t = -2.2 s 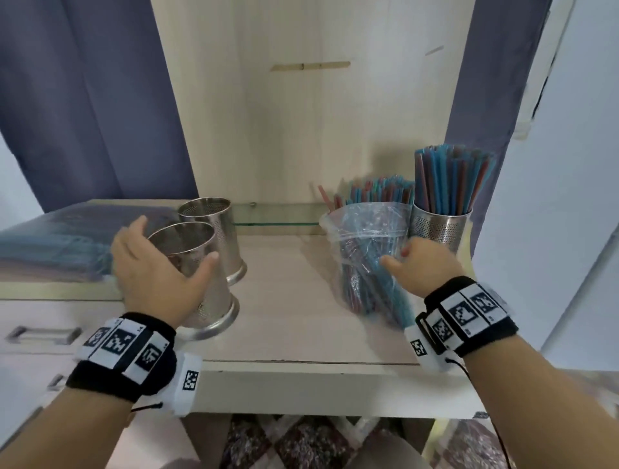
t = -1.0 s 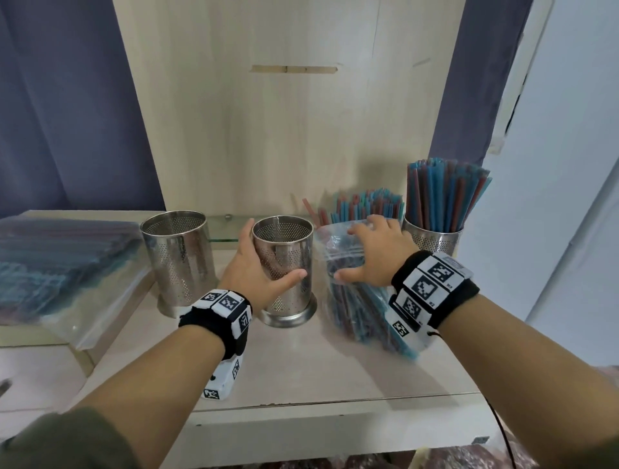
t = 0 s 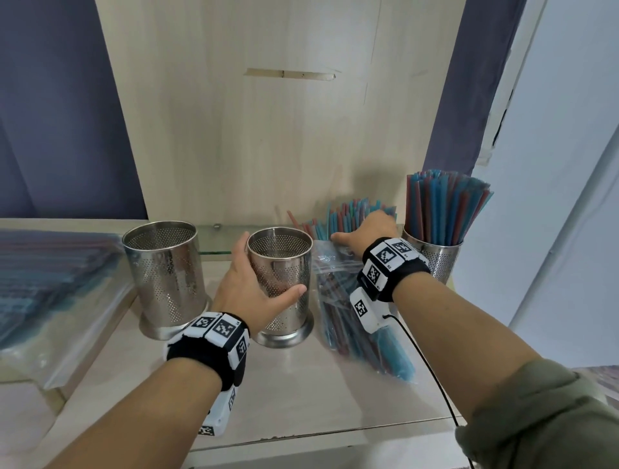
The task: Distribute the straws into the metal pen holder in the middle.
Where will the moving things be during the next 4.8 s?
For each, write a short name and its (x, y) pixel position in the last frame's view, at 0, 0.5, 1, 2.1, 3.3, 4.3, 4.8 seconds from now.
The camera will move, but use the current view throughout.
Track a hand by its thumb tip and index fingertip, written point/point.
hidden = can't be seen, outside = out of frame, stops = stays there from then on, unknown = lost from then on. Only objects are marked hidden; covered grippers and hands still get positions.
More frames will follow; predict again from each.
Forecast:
perforated metal pen holder: (281, 285) (281, 286) (281, 286) (287, 294) (293, 299) (272, 294) (272, 293)
open clear plastic bag of straws: (350, 298) (350, 298) (350, 298) (350, 298) (357, 300) (338, 262) (325, 256)
bunch of blue and red straws: hidden hidden (368, 192) (438, 14) (266, 228) stops
left hand: (302, 288)/(246, 231) (302, 288)/(244, 231) (302, 289)/(245, 231) (303, 300)/(258, 234) (311, 305)/(271, 238) (288, 301)/(245, 240) (287, 301)/(246, 237)
right hand: (328, 234)/(365, 232) (340, 231)/(360, 236) (347, 199)/(358, 184) outside (342, 245)/(374, 202) (334, 229)/(367, 201) (315, 234)/(356, 192)

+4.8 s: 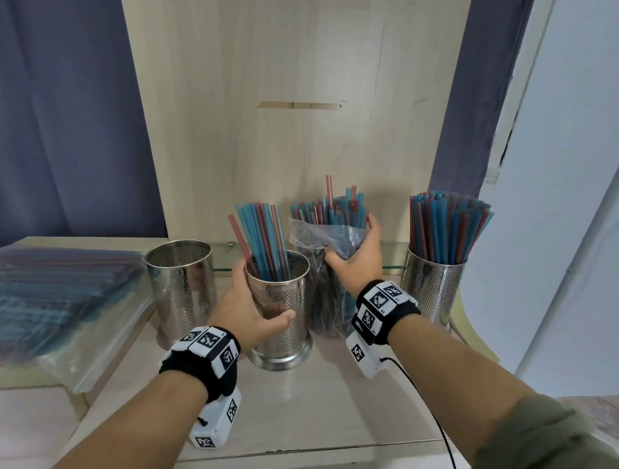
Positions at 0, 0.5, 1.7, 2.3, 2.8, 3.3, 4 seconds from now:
open clear plastic bag of straws: (329, 274) (328, 278) (336, 298) stops
bunch of blue and red straws: hidden hidden (357, 230) (366, 226) (379, 191) (392, 101) (284, 222)
right hand: (322, 252)/(361, 212) (319, 240)/(356, 242) (342, 233)/(352, 231) (355, 205)/(358, 205) (370, 173)/(376, 167) (402, 52)/(420, 37) (269, 207)/(280, 195)

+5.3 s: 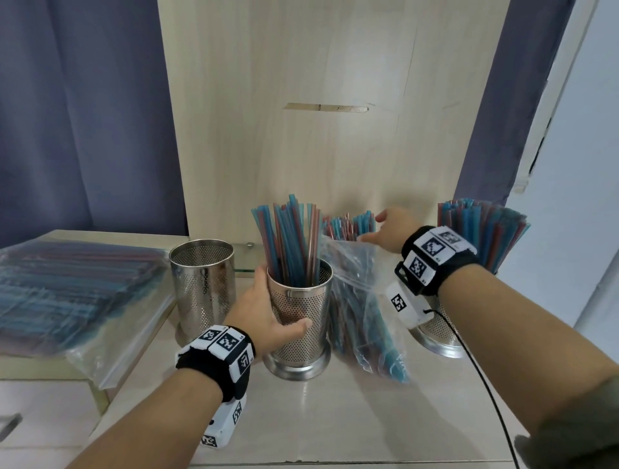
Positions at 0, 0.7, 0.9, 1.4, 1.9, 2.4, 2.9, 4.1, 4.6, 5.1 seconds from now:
bunch of mostly blue straws: hidden hidden hidden (381, 236) (407, 185) (426, 134) (408, 155) (388, 251) (432, 146) (422, 109)
right hand: (359, 237)/(380, 224) (349, 250)/(367, 256) (354, 248)/(367, 254) (369, 232)/(370, 239) (399, 153)/(404, 156) (397, 95)/(412, 106) (397, 95)/(402, 115) (370, 220)/(381, 232) (422, 105)/(422, 97) (421, 52)/(429, 45)

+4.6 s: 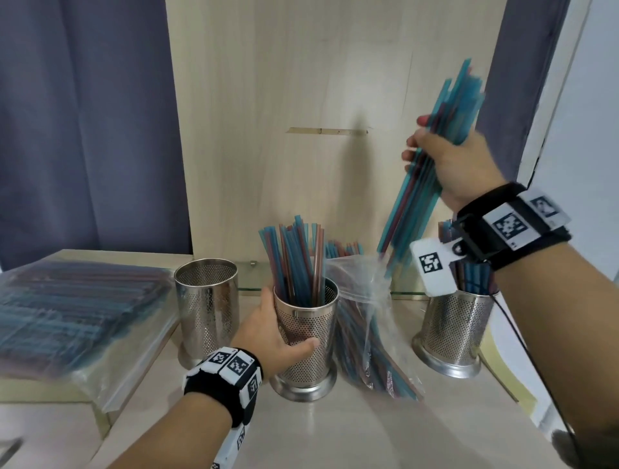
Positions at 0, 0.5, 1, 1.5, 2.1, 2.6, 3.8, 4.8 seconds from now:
perforated metal pen holder: (306, 338) (305, 339) (305, 341) (304, 342) (305, 337) (302, 335) (304, 329) (347, 299)
open clear plastic bag of straws: (366, 324) (366, 324) (366, 324) (366, 324) (360, 321) (372, 324) (365, 331) (309, 354)
bunch of mostly blue straws: (428, 169) (417, 136) (320, 232) (313, 260) hidden hidden hidden hidden
left hand: (319, 341)/(288, 285) (318, 342)/(286, 281) (319, 340)/(285, 279) (320, 341)/(284, 276) (316, 338)/(283, 280) (313, 336)/(279, 279) (317, 330)/(280, 277) (354, 375)/(271, 276)
right hand: (418, 131)/(417, 124) (414, 85)/(422, 79) (301, 206)/(305, 202) (286, 246)/(316, 214) (341, 311)/(381, 262) (372, 320)/(417, 307) (363, 299)/(407, 277) (339, 317)/(305, 331)

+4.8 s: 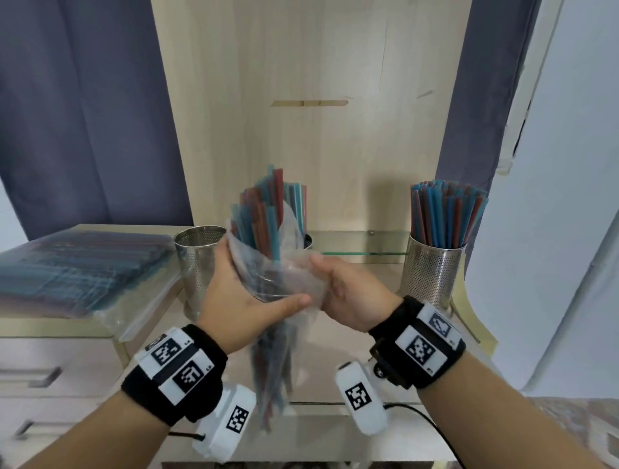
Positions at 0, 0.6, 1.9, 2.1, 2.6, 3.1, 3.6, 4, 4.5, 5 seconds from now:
perforated metal pen holder: (308, 244) (287, 284) (333, 280) stops
open clear plastic bag of straws: (274, 285) (197, 261) (279, 271) (298, 269) stops
bunch of mostly red straws: hidden hidden hidden hidden hidden hidden hidden hidden (261, 192) (218, 101)
left hand: (309, 301)/(248, 230) (237, 269)/(173, 223) (283, 255)/(254, 271) (291, 233)/(259, 214) (283, 251)/(253, 238) (286, 247)/(267, 243) (284, 241)/(269, 243) (275, 240)/(265, 251) (270, 182)/(277, 197) (202, 35)/(207, 52)
right hand: (299, 258)/(274, 271) (269, 269)/(303, 226) (319, 273)/(353, 230) stops

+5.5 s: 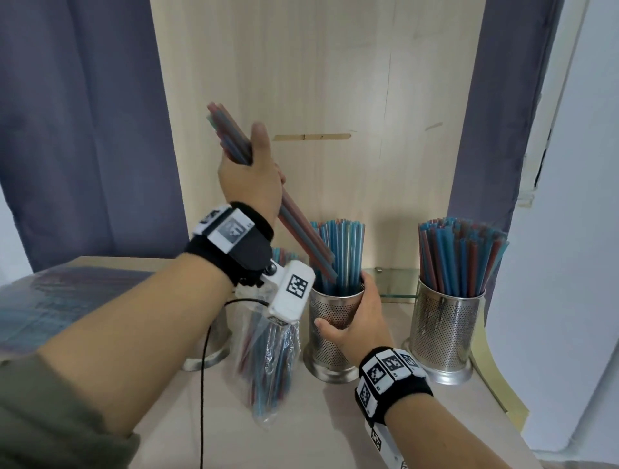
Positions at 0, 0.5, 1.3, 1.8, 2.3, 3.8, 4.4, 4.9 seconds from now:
bunch of mostly red straws: (273, 193) (321, 246) (319, 266) hidden hidden hidden hidden hidden
small bunch of blue and red straws: hidden hidden hidden hidden hidden (256, 249) (230, 202) (230, 270)
left hand: (256, 123)/(266, 153) (338, 223)/(318, 227) (300, 216)/(285, 203) (277, 263)/(267, 264) (286, 279)/(274, 277) (266, 243)/(269, 252) (227, 150)/(227, 163) (263, 212)/(251, 228)

